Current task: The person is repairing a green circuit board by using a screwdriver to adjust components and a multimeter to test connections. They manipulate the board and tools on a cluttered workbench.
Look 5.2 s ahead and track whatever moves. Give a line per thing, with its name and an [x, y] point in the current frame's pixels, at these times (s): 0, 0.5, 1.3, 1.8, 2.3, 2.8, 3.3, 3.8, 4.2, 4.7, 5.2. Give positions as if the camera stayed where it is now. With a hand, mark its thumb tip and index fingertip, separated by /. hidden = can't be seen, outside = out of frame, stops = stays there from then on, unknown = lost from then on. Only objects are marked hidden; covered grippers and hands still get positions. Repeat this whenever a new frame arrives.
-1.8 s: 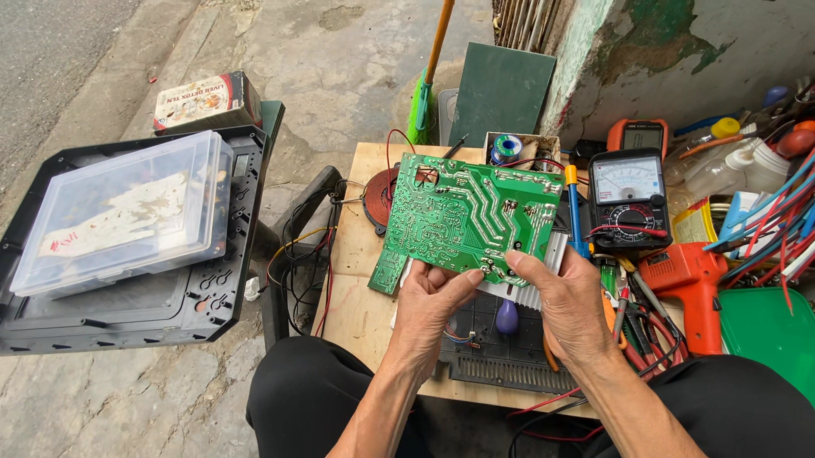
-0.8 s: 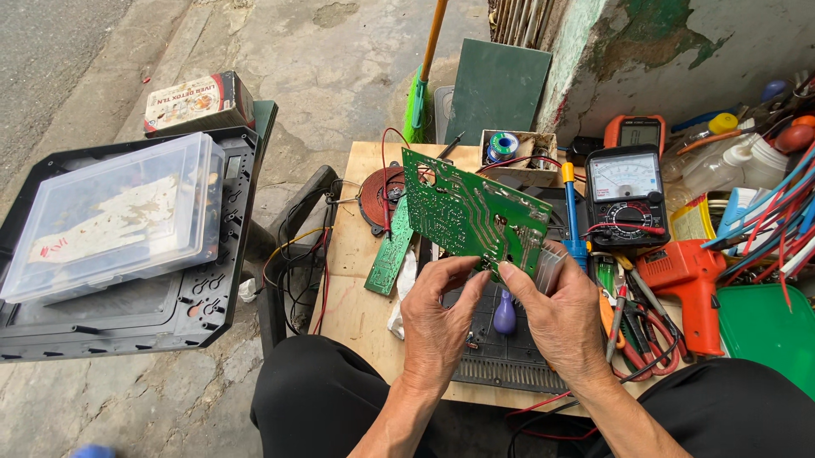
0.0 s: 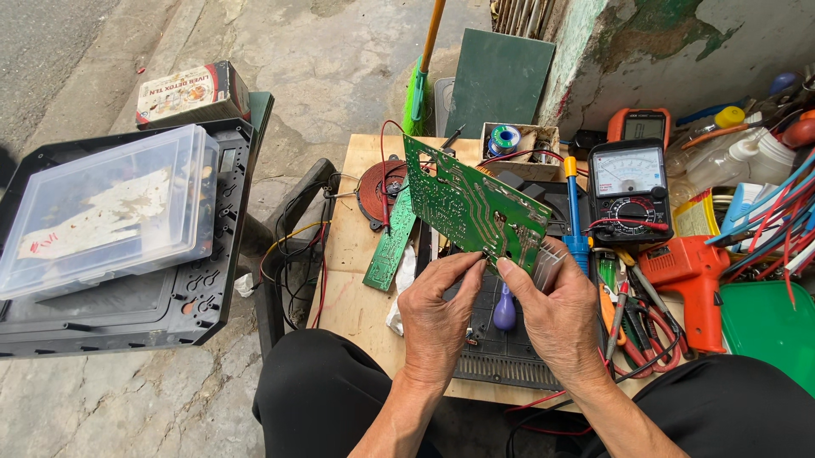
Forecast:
green circuit board with heatsink: [475, 209] [474, 206] [475, 206] [489, 200] [488, 201] [473, 209] [468, 211] stops
left hand: [481, 267]/[481, 255] [477, 264]/[478, 255] [474, 262]/[478, 258] [450, 248]/[449, 246] [485, 268]/[481, 250] [479, 260]/[478, 253] [478, 262]/[475, 252] [475, 260]/[474, 254] [474, 259]/[472, 252] [471, 258]/[472, 252] [467, 257]/[470, 252]

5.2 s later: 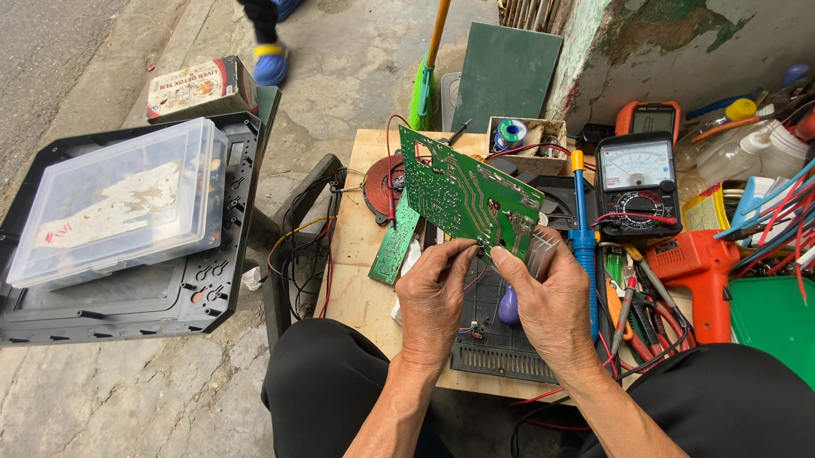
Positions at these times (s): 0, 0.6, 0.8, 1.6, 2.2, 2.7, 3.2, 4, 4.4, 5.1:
green circuit board with heatsink: [469, 197] [466, 199] [484, 197] [475, 212] [472, 216] [472, 216] [476, 217] [476, 214] stops
left hand: [471, 248]/[475, 243] [468, 249]/[471, 244] [461, 246]/[465, 245] [485, 246]/[476, 252] [487, 250]/[478, 245] [487, 250]/[477, 244] [490, 252]/[477, 243] stops
right hand: [500, 252]/[517, 233] [493, 252]/[511, 227] [511, 243]/[524, 221] [497, 256]/[524, 215] [491, 257]/[518, 224] [493, 255]/[515, 229] [497, 256]/[518, 230] [496, 255]/[516, 227] [496, 254]/[518, 224] [497, 255]/[524, 225]

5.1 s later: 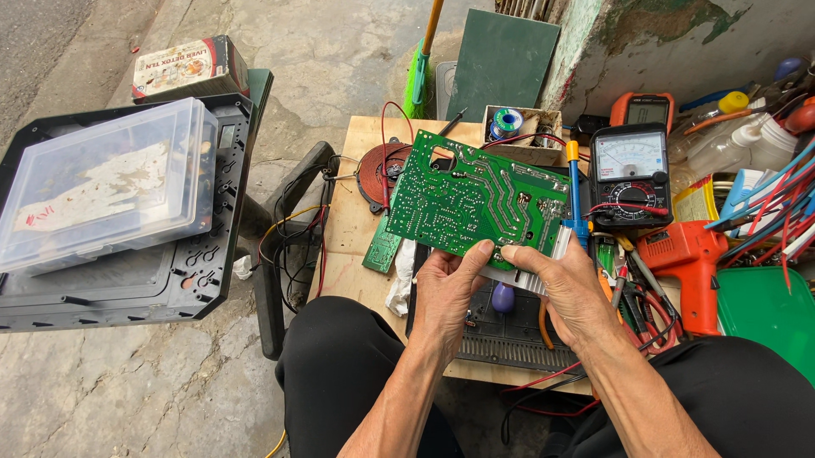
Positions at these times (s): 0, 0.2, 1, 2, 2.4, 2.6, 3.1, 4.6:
right hand: [495, 244]/[521, 215] [495, 244]/[522, 215] [511, 244]/[519, 222] [495, 257]/[519, 226] [496, 256]/[519, 229] [496, 257]/[520, 230] [497, 259]/[523, 231] [499, 263]/[524, 238]

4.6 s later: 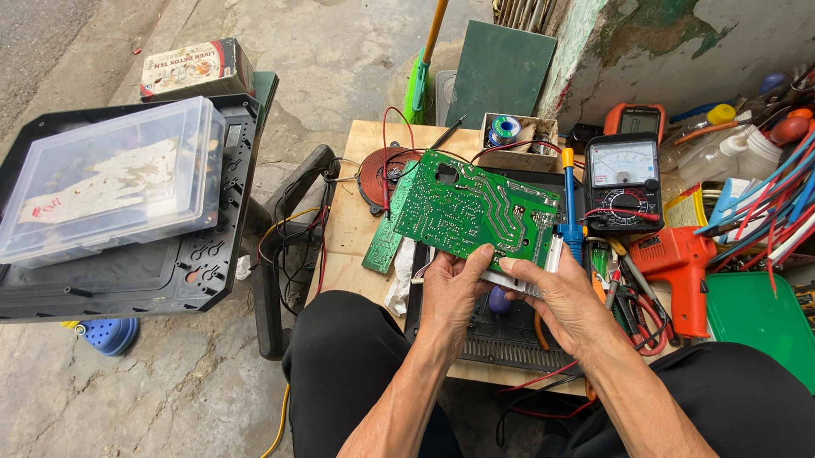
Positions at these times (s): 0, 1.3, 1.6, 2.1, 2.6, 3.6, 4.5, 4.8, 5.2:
green circuit board with heatsink: [478, 215] [450, 243] [449, 243] [448, 236] [393, 187] [425, 239] [428, 251] stops
small orange-handled cutting pliers: [539, 328] [539, 328] [539, 328] [539, 328] [543, 312] [489, 260] [484, 286] [483, 288] [477, 287]
left hand: [492, 248]/[483, 241] [471, 232]/[459, 254] [470, 233]/[459, 254] [473, 237]/[458, 256] [433, 224]/[424, 227] [455, 254]/[453, 249] [458, 269]/[455, 263] stops
right hand: [499, 261]/[522, 238] [498, 220]/[496, 235] [498, 216]/[495, 235] [502, 230]/[496, 228] [540, 279]/[550, 276] [485, 276]/[482, 248] [480, 293]/[476, 271] [477, 296]/[473, 272] [475, 299]/[471, 273]

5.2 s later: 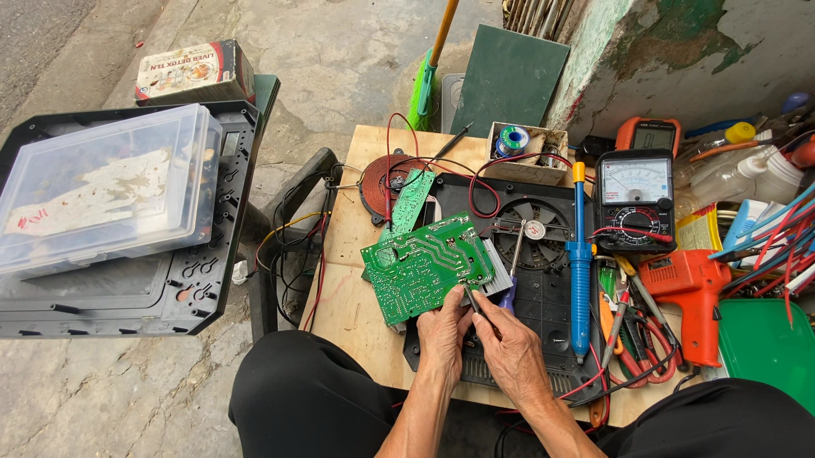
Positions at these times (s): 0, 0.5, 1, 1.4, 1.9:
left hand: [459, 288]/[455, 280] [459, 287]/[456, 281] [460, 287]/[455, 280] [465, 289]/[460, 296] [468, 290]/[465, 299]

